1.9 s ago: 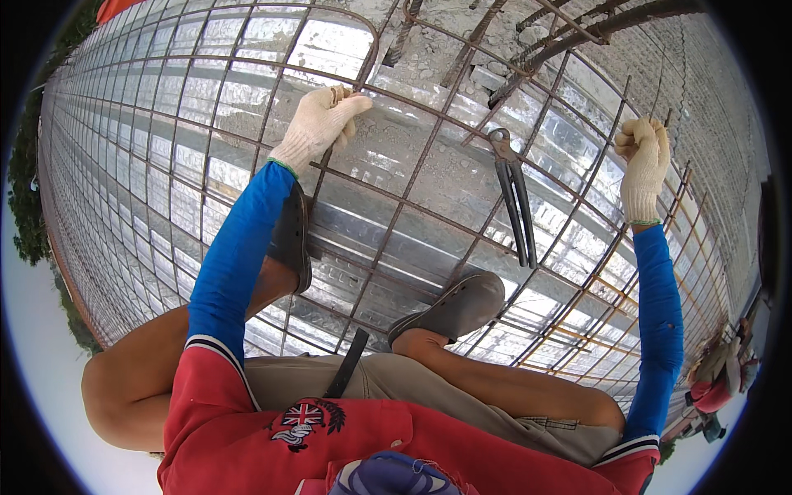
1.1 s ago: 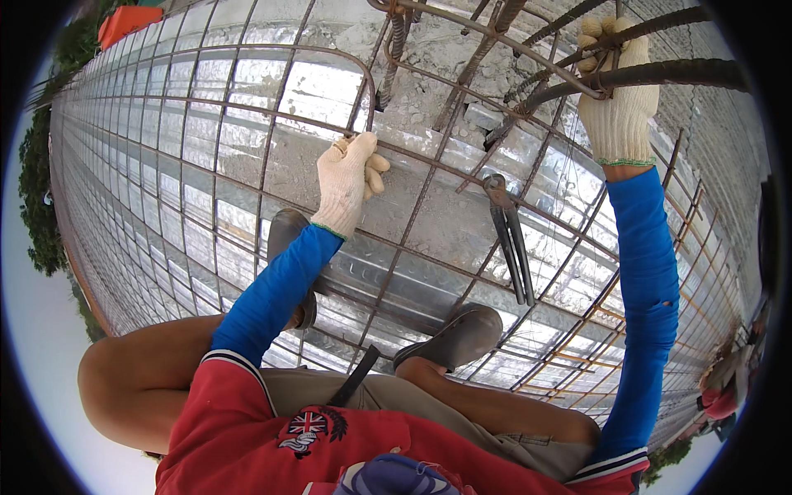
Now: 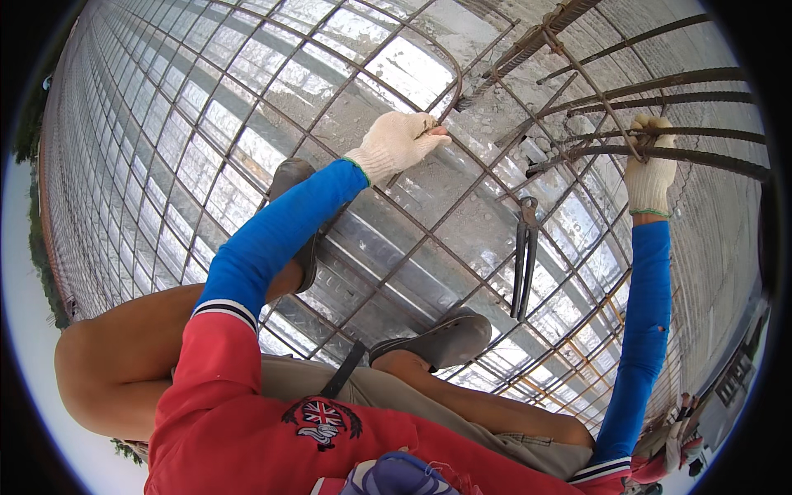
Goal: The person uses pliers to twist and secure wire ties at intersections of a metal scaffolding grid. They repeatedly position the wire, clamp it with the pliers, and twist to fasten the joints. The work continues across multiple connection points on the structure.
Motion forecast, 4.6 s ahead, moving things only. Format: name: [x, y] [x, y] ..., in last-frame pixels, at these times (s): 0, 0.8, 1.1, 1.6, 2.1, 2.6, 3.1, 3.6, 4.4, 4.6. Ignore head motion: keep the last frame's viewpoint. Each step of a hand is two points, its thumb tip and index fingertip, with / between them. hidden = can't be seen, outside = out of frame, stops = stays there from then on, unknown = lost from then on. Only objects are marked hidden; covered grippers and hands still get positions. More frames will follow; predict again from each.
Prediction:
left hand: [446, 139]/[424, 135] [467, 132]/[460, 160] [470, 134]/[464, 160] [465, 132]/[447, 158] [455, 134]/[431, 141] [436, 129]/[424, 117] [451, 126]/[436, 115] [446, 126]/[428, 112] [442, 130]/[423, 133] [437, 132]/[422, 131]
right hand: [660, 120]/[650, 119] [659, 128]/[651, 127] [660, 130]/[652, 129] [659, 124]/[655, 122] [657, 123]/[651, 120] [643, 117]/[640, 115] [645, 120]/[645, 121] [647, 239]/[642, 223] [522, 159]/[518, 147] [513, 157]/[511, 146]

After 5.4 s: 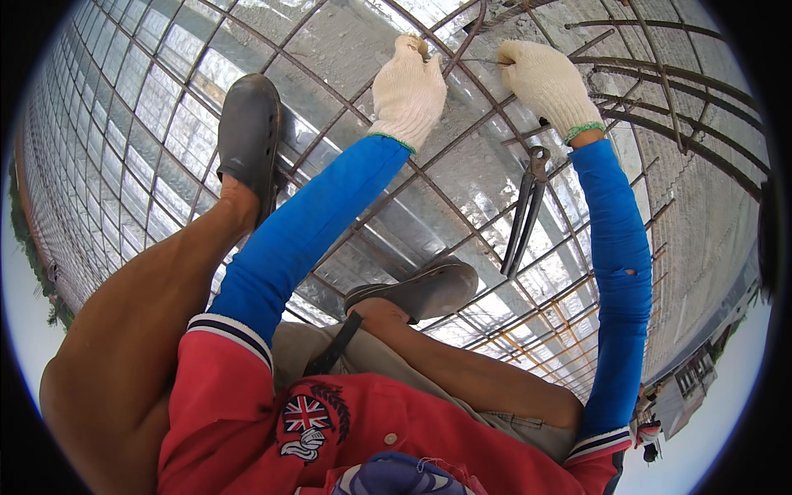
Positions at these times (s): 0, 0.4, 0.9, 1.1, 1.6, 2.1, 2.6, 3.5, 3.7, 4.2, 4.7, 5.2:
thin tie wire: [476, 61] [477, 55] [472, 52] [471, 55] [491, 68] hidden hidden hidden hidden [481, 52] [492, 54] [530, 73]
left hand: [440, 59]/[419, 50] [441, 61]/[419, 49] [445, 59]/[426, 49] [448, 59]/[428, 47] [436, 53]/[426, 49] [453, 51]/[450, 58] [434, 43]/[433, 50] [445, 56]/[431, 42] [445, 56]/[431, 54] [429, 53]/[419, 51] [422, 45]/[411, 38] [484, 69]/[482, 25]
right hand: [514, 64]/[512, 55] [513, 59]/[509, 49] [505, 57]/[503, 47] [508, 63]/[503, 47] [530, 69]/[528, 59] [582, 114]/[591, 103] [555, 98]/[561, 83] [548, 132]/[553, 128] [543, 96]/[550, 92] [512, 58]/[511, 45] [529, 52]/[520, 41] [584, 102]/[575, 89]

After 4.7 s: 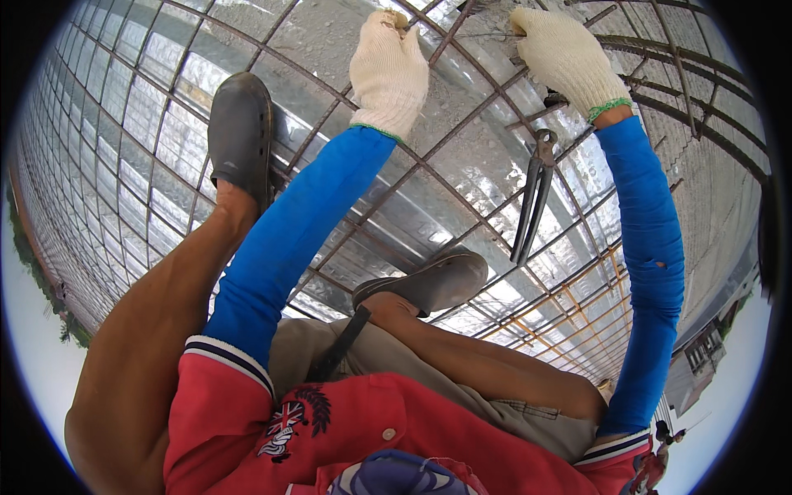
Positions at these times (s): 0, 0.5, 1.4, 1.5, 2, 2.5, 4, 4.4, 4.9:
thin tie wire: [488, 33] [531, 51] [500, 90] [505, 67] [484, 36] [476, 38] [463, 41] stops
left hand: [412, 28]/[400, 22] [482, 50]/[476, 3] [475, 105]/[459, 87] [474, 80]/[453, 63] [427, 34]/[423, 37] [430, 43]/[426, 49] [445, 42]/[436, 35] [449, 45]/[439, 33] [452, 44]/[442, 33]
right hand: [528, 29]/[517, 17] [591, 81]/[580, 67] [533, 101]/[537, 81] [545, 84]/[547, 65] [524, 46]/[526, 31] [508, 53]/[514, 35] [469, 54]/[487, 44] [473, 51]/[487, 39] [461, 49]/[485, 42]

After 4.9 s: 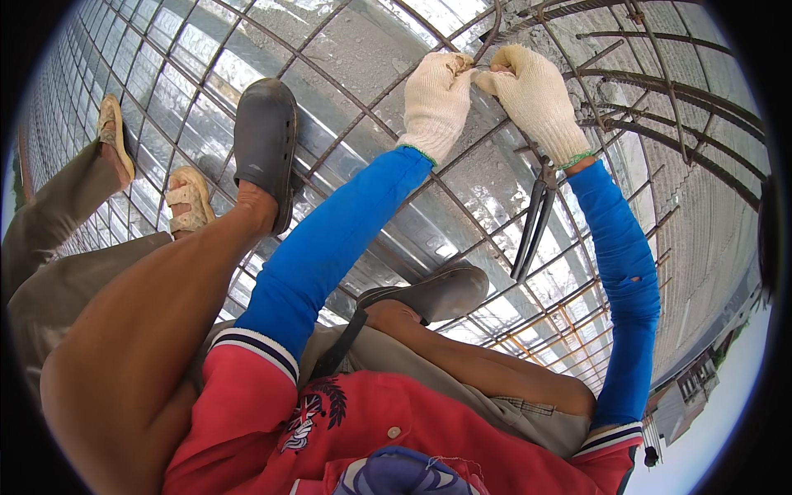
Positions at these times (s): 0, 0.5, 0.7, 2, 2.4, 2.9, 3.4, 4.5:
thin tie wire: [479, 67] [482, 74] [481, 72] [462, 108] [439, 99] [437, 95] [450, 102] [489, 63]
left hand: [472, 71]/[465, 59] [476, 76]/[471, 66] [473, 75]/[467, 63] [477, 78]/[473, 64] [461, 72]/[460, 63] [460, 73]/[457, 66] [459, 71]/[447, 69] [459, 71]/[461, 65]
right hand: [480, 76]/[502, 71] [480, 88]/[484, 84] [485, 91]/[484, 92] [480, 78]/[487, 62] [470, 75]/[476, 67] [469, 91]/[475, 76] [469, 81]/[478, 73] [501, 68]/[497, 48]

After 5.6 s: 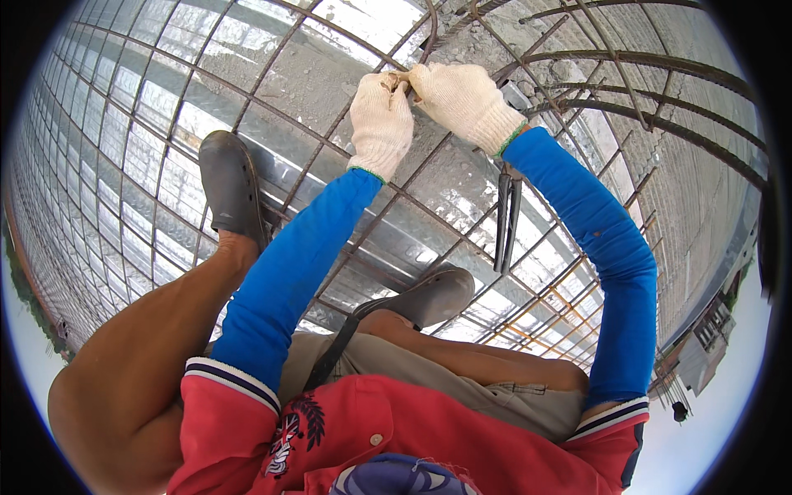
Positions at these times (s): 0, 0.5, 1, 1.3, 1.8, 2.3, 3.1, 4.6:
black-handled pincer pliers: [509, 204] [509, 204] [509, 198] [539, 185] [515, 160] [476, 169] [472, 151] [467, 130]
thin tie wire: [403, 78] [419, 86] hidden hidden hidden hidden hidden hidden
left hand: [401, 83]/[400, 78] [397, 83]/[396, 80] [401, 77]/[399, 75] [401, 77]/[401, 78] [400, 72]/[400, 72] [450, 145]/[432, 138] [465, 133]/[467, 144] [463, 102]/[466, 122]
right hand: [418, 91]/[426, 82] [438, 100]/[450, 99] [496, 213]/[512, 207] [522, 198]/[526, 195] [498, 155]/[496, 138] [475, 171]/[476, 163] [479, 148]/[487, 160] [506, 184]/[513, 109]

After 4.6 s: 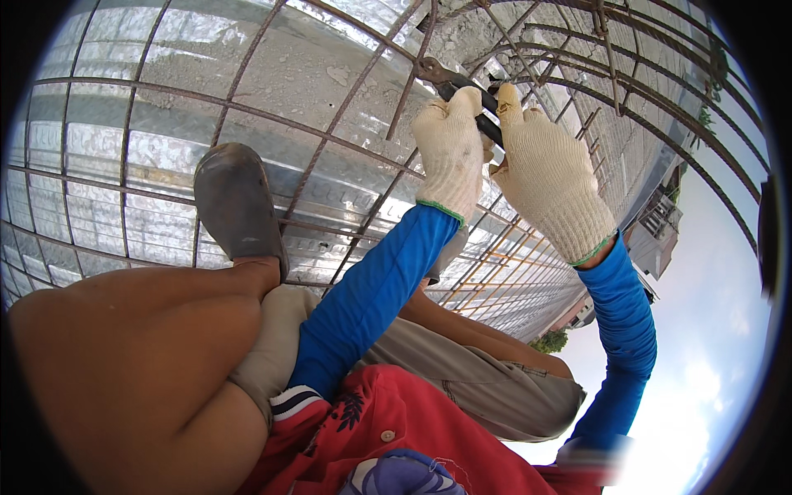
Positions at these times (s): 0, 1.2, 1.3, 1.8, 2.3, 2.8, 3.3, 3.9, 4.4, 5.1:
black-handled pincer pliers: [485, 121] [479, 128] [471, 130] [489, 121] [495, 121] [490, 118] [488, 124] [507, 121] [548, 107] [481, 104]
left hand: [472, 91]/[475, 108] [416, 89]/[406, 101] [415, 90]/[404, 100] [478, 111]/[445, 100] [478, 79]/[488, 101] [481, 73]/[484, 88] [481, 75]/[477, 95] [496, 95]/[500, 113] [479, 111]/[435, 104] [491, 137]/[493, 150]
right hand: [512, 160]/[515, 96] [488, 167]/[482, 166] [479, 170]/[476, 171] [504, 148]/[492, 158] [506, 140]/[500, 155] [507, 164]/[527, 124] [496, 167]/[506, 171] [547, 161]/[539, 120] [595, 210]/[588, 166] [546, 141]/[533, 104]

